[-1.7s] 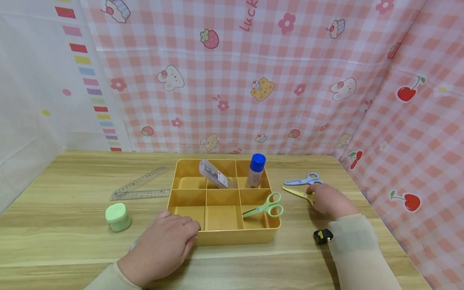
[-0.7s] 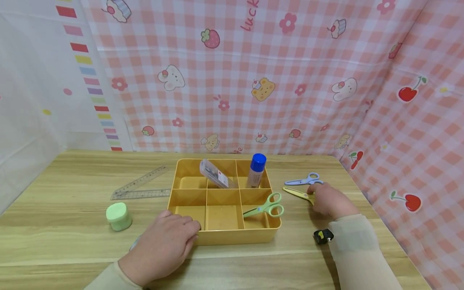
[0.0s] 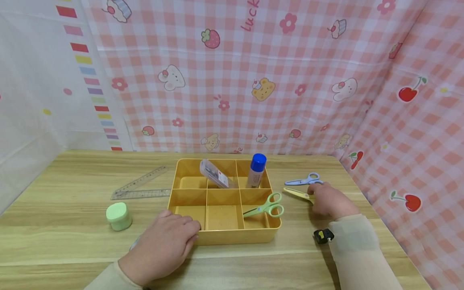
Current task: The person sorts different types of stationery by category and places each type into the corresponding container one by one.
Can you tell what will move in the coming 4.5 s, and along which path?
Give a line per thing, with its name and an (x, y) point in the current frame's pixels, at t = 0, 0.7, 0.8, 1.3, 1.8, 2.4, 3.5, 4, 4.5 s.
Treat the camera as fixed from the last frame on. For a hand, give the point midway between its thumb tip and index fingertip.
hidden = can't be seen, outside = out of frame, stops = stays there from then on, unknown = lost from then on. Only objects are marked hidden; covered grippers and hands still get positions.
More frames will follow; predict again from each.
yellow scissors: (303, 195) (301, 188) (300, 186) (295, 181) (289, 180) (281, 183) (271, 197) (267, 200) (266, 202)
right hand: (307, 198) (303, 192) (302, 191) (299, 187) (292, 185) (287, 187) (279, 200) (275, 203) (275, 202)

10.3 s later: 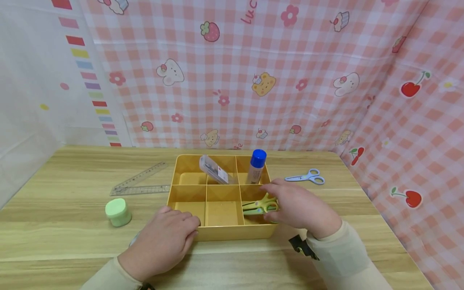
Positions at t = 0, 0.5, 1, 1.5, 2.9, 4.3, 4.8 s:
right hand: (259, 201) (259, 201) (258, 201) (258, 200) (257, 202) (257, 206) (270, 185)

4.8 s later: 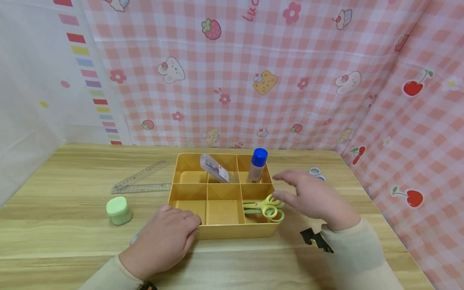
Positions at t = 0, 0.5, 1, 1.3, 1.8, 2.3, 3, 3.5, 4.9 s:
light blue scissors: (312, 173) (312, 173) (303, 176) (303, 176) (304, 169) (292, 172) (283, 177) (275, 188) (276, 196)
right hand: (271, 184) (309, 172) (306, 175) (306, 178) (304, 174) (294, 179) (286, 185) (281, 194) (282, 200)

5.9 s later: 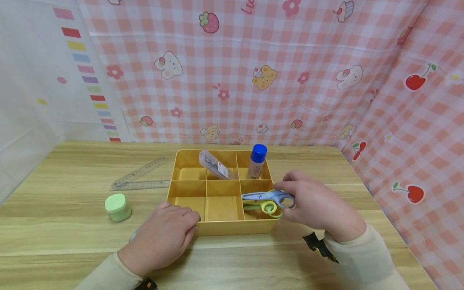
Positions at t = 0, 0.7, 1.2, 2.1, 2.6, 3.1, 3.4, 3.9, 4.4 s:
light blue scissors: (269, 197) (265, 199) (263, 200) (262, 202) stops
right hand: (275, 196) (269, 199) (266, 199) (262, 203) (261, 204) stops

